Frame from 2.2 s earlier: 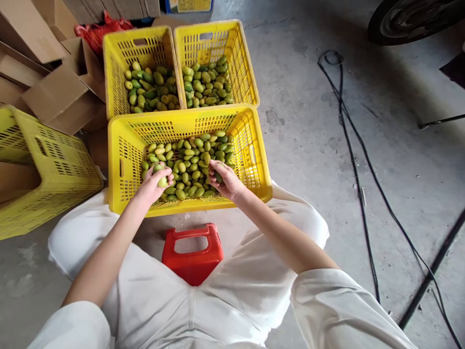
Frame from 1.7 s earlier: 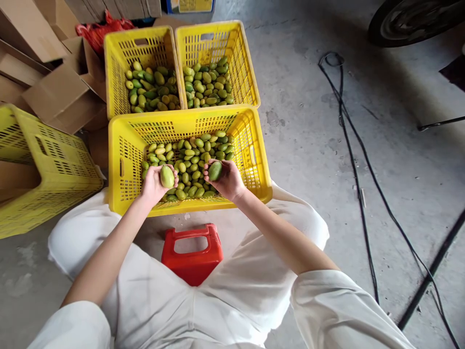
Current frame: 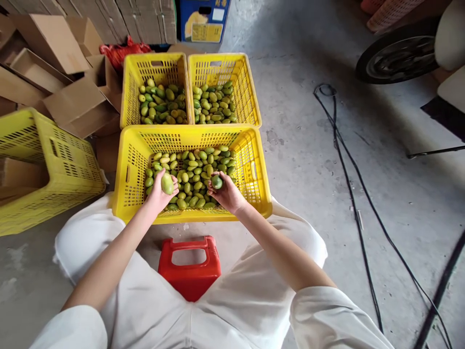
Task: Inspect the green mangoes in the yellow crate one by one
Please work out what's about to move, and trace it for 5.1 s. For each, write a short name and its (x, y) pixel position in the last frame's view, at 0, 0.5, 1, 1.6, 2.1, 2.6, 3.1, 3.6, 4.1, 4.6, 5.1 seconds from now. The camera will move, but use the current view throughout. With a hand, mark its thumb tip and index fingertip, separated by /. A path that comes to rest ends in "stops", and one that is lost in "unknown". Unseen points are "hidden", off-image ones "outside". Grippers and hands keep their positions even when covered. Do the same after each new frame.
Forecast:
light green mango: (167, 183) (170, 182) (180, 181) (167, 182) (178, 181) (168, 183) (167, 184) (175, 181) (172, 182) (176, 182) (175, 175)
left hand: (173, 161)/(170, 178) (169, 172)/(173, 172) (186, 180)/(181, 178) (169, 166)/(168, 173) (180, 174)/(180, 172) (180, 172)/(172, 176) (177, 174)/(168, 176) (176, 176)/(178, 172) (177, 176)/(176, 172) (186, 184)/(182, 177) (173, 170)/(175, 167)
right hand: (212, 170)/(213, 176) (215, 177)/(216, 173) (216, 172)/(222, 174) (214, 176)/(217, 168) (212, 176)/(215, 175) (209, 179)/(213, 174) (216, 176)/(216, 169) (217, 171)/(221, 171) (213, 174)/(222, 175) (211, 176)/(213, 173) (219, 169)/(216, 167)

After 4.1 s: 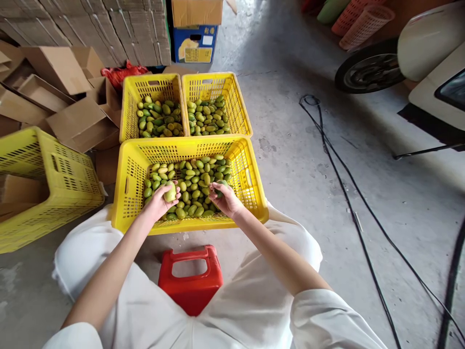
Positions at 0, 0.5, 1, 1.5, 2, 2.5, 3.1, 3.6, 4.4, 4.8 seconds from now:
dark green mango: (218, 191) (207, 187) (215, 186) (209, 185) (220, 189) (217, 189) (210, 189) (223, 192) (226, 181) hidden
left hand: (174, 187)/(174, 183) (182, 194)/(179, 187) (170, 181)/(172, 177) (171, 179)/(166, 180) (166, 181)/(166, 183) (170, 179)/(168, 173) (165, 179)/(168, 179) (171, 178)/(164, 178) (162, 182)/(161, 188) (167, 179)/(164, 190)
right hand: (209, 183)/(217, 184) (206, 185)/(209, 182) (214, 178)/(212, 176) (209, 184)/(210, 180) (216, 173)/(216, 184) (217, 177)/(215, 180) (208, 183)/(212, 182) (217, 181)/(222, 183) (220, 175)/(226, 173) (238, 127)/(232, 126)

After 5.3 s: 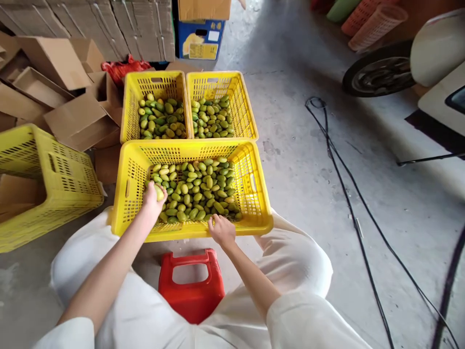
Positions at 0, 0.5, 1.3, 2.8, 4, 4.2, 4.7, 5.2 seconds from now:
plump light green mango: hidden hidden hidden (182, 225) (186, 204) (181, 207) (172, 210) (171, 208)
olive green mango: hidden hidden hidden hidden (217, 201) (215, 204) (222, 210) (217, 206)

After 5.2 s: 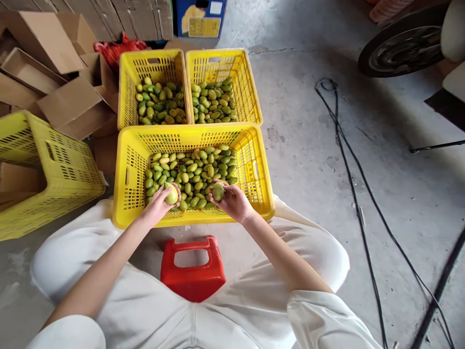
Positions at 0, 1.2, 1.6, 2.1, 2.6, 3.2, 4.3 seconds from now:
olive green mango: (218, 192) (224, 187) (213, 184) (220, 185) (213, 183) stops
left hand: (175, 187)/(174, 187) (179, 190)/(168, 187) (174, 188)/(176, 180) (179, 193)/(170, 187) (167, 176)/(170, 189) (169, 186)/(171, 189) (170, 189)/(174, 189)
right hand: (217, 185)/(215, 181) (212, 184)/(218, 178) (214, 181)/(214, 175) (208, 181)/(214, 177) (213, 177)/(212, 173) (215, 179)/(213, 175) (209, 182)/(209, 175)

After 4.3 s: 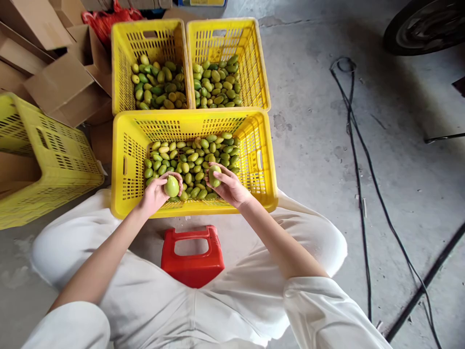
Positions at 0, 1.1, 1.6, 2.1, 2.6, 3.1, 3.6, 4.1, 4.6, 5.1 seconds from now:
plump light green mango: (171, 186) (171, 181) (160, 182) (162, 182) (164, 181) (165, 182) (166, 183) (168, 179) (164, 181) (154, 174)
olive green mango: (215, 175) (217, 177) (216, 180) (213, 176) (219, 178) (212, 175) (217, 176) (223, 177) (211, 174) (225, 176)
left hand: (169, 179)/(173, 180) (172, 174)/(171, 172) (170, 173)/(165, 174) (170, 175)/(164, 174) (163, 166)/(165, 173) (170, 173)/(167, 174) (173, 176)/(169, 174) (168, 168)/(169, 168) (168, 165)/(165, 170) (161, 164)/(157, 167)
right hand: (210, 173)/(210, 165) (213, 169)/(211, 166) (207, 178)/(209, 172) (214, 172)/(209, 165) (209, 177)/(211, 171) (212, 173)/(209, 165) (211, 170)/(213, 166) (210, 176)/(214, 169) (213, 169)/(209, 164) (214, 169)/(222, 168)

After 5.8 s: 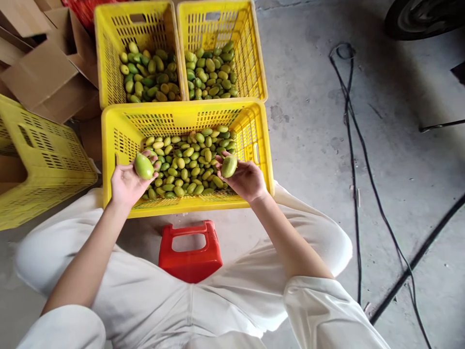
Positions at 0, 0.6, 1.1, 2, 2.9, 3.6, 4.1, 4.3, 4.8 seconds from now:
plump light green mango: (144, 166) (137, 164) (130, 165) (122, 164) (120, 158) (131, 161) (126, 165) (130, 168) (138, 162)
olive green mango: (229, 166) (245, 154) (245, 148) (245, 162) (225, 150) (222, 153) (236, 152) (233, 156) (222, 155)
left hand: (133, 154)/(141, 154) (132, 149)/(135, 153) (117, 146)/(133, 153) (113, 146)/(123, 156) (109, 139)/(121, 151) (124, 143)/(127, 153) (125, 147)/(123, 157) (136, 155)/(131, 157) (139, 156)/(136, 153)
right hand: (235, 158)/(225, 155) (247, 141)/(242, 144) (247, 132)/(238, 132) (240, 144)/(243, 149) (229, 133)/(226, 143) (219, 151)/(223, 143) (234, 137)/(231, 142) (227, 144)/(230, 144) (219, 152)/(222, 145)

